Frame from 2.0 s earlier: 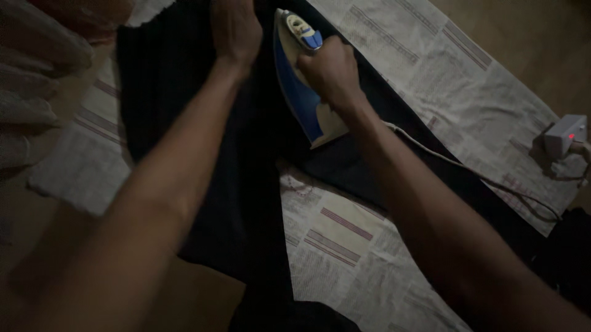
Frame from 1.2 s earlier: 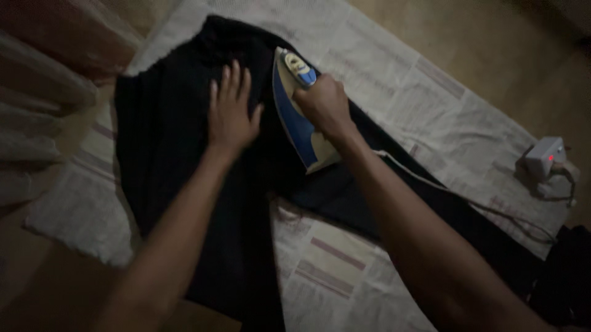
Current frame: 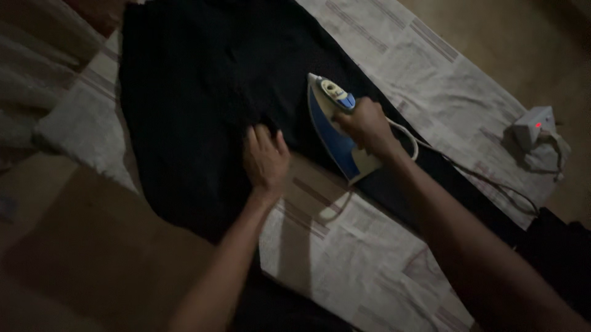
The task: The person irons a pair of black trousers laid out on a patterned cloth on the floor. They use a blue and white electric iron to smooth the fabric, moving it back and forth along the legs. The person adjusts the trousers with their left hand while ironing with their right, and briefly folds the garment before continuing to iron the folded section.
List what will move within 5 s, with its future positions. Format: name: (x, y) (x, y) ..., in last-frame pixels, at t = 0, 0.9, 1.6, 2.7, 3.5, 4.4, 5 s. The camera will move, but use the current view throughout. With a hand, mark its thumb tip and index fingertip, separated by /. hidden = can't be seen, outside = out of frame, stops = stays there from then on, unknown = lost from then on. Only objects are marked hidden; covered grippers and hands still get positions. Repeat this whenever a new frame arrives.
blue and white electric iron: (342, 131) (420, 220) (372, 123) (319, 81) (325, 65) (352, 88) (350, 96)
left hand: (280, 133)/(265, 129) (311, 134)/(295, 138) (316, 159)/(320, 165) (295, 38)/(300, 15) (297, 29)/(301, 2) (305, 36)/outside (306, 36)/outside
right hand: (337, 113)/(349, 126) (415, 206)/(423, 217) (380, 126)/(379, 128) (323, 58)/(329, 76) (331, 42)/(333, 60) (359, 74)/(358, 87) (355, 79)/(355, 94)

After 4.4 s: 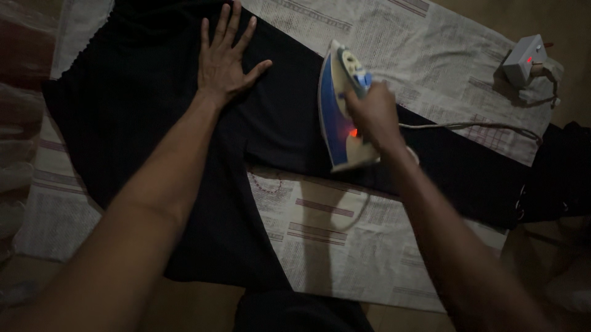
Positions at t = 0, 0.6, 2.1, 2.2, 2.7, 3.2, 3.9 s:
blue and white electric iron: (346, 111) (346, 120) (351, 138) (354, 145) (347, 142) (334, 128) (295, 132)
left hand: (272, 64)/(255, 17) (272, 64)/(256, 15) (268, 70)/(250, 17) (268, 69)/(249, 16) (268, 63)/(249, 13) (277, 65)/(257, 13) (258, 55)/(261, 19)
right hand: (350, 93)/(352, 106) (347, 100)/(351, 115) (356, 118)/(362, 133) (358, 123)/(362, 138) (353, 123)/(358, 138) (336, 110)/(339, 127) (297, 112)/(305, 126)

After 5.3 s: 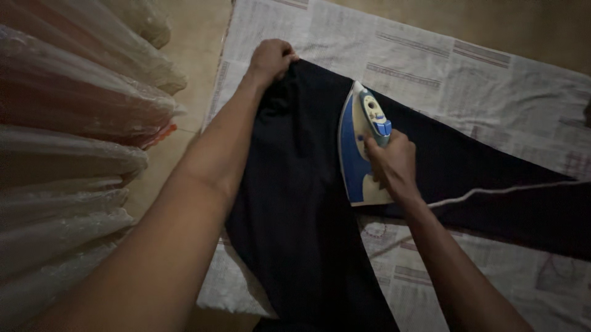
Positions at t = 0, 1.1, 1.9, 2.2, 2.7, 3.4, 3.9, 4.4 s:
blue and white electric iron: (367, 148) (342, 110) (321, 100) (320, 99) (310, 112) (300, 103) (301, 125) (322, 144)
black trousers: (328, 189) (332, 187) (328, 188) (333, 193) (329, 190) (328, 191) (326, 201) (327, 202)
left hand: (296, 58)/(290, 57) (293, 65)/(286, 59) (276, 62)/(270, 61) (278, 62)/(270, 64) (272, 60)/(257, 54) (255, 83)/(242, 87) (254, 118)/(235, 119) (246, 116)/(228, 101)
right hand: (364, 134)/(368, 148) (344, 91)/(347, 103) (318, 81)/(328, 93) (314, 78)/(324, 91) (301, 92)/(314, 102) (289, 83)/(299, 90) (289, 115)/(305, 119) (311, 138)/(323, 132)

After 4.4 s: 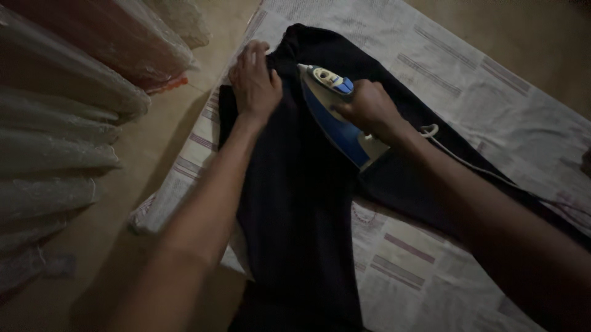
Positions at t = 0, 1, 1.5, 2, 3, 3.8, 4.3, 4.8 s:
blue and white electric iron: (344, 116) (348, 118) (367, 128) (351, 124) (373, 112) (375, 124) (376, 119) (359, 102)
black trousers: (332, 175) (351, 184) (355, 187) (351, 185) (352, 176) (352, 176) (350, 173) (346, 175)
left hand: (276, 70)/(264, 49) (315, 140)/(296, 120) (313, 104)/(282, 105) (292, 100)/(288, 114) (316, 100)/(303, 73) (308, 91)/(298, 67) (318, 44)/(314, 21) (312, 31)/(302, 24)
right hand: (335, 107)/(348, 106) (337, 108)/(346, 102) (357, 114)/(366, 114) (344, 113)/(353, 104) (363, 98)/(374, 100) (367, 110)/(378, 111) (375, 108)/(381, 114) (353, 84)/(365, 92)

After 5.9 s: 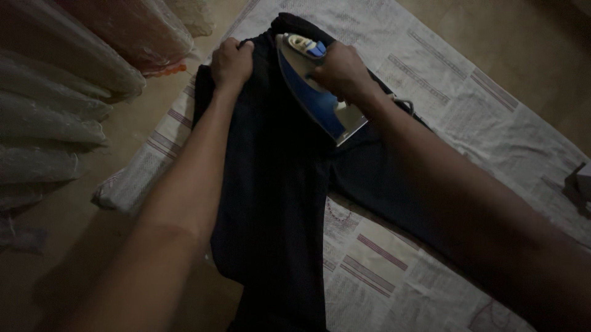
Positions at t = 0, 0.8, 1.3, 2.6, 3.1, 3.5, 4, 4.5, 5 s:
blue and white electric iron: (318, 89) (320, 109) (326, 109) (339, 110) (352, 137) (348, 138) (317, 137) (306, 126) (319, 127)
black trousers: (312, 168) (310, 168) (314, 174) (322, 196) (322, 196) (322, 196) (322, 196) (297, 174) (300, 163)
left hand: (250, 43)/(239, 46) (266, 73)/(250, 50) (253, 62)/(241, 57) (299, 132)/(304, 110) (294, 142)/(273, 119) (291, 147)/(265, 125) (237, 131)/(203, 120) (185, 106)/(173, 110) (257, 117)/(242, 101)
right hand: (311, 72)/(321, 72) (314, 98)/(322, 91) (317, 99)/(326, 93) (331, 91)/(342, 93) (345, 123)/(357, 123) (343, 126)/(353, 126) (309, 126)/(318, 119) (296, 110)/(304, 108) (313, 110)/(326, 115)

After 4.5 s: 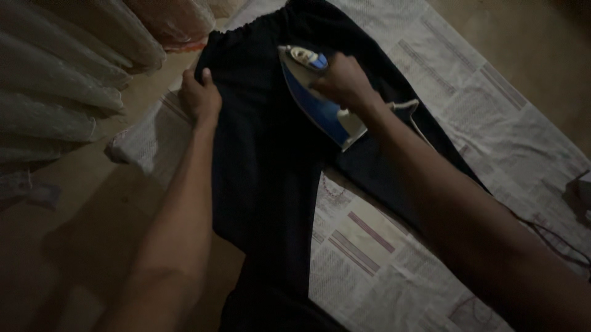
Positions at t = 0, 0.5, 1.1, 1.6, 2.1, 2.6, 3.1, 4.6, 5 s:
blue and white electric iron: (321, 98) (334, 100) (356, 97) (361, 66) (361, 91) (350, 58) (367, 67) (369, 132) (394, 121)
black trousers: (307, 148) (310, 142) (310, 142) (310, 142) (314, 142) (320, 132) stops
left hand: (205, 69)/(193, 73) (274, 84)/(261, 67) (307, 64)/(302, 45) (320, 30)/(328, 5) outside (316, 37)/(320, 18) (320, 72)/(305, 42) (315, 98)/(294, 75) (320, 108)/(296, 79)
right hand: (313, 80)/(321, 79) (330, 81)/(342, 89) (352, 79)/(364, 88) (361, 45)/(371, 56) (361, 74)/(370, 86) (356, 35)/(365, 39) (367, 44)/(376, 54) (368, 123)/(375, 122) (394, 103)/(403, 110)

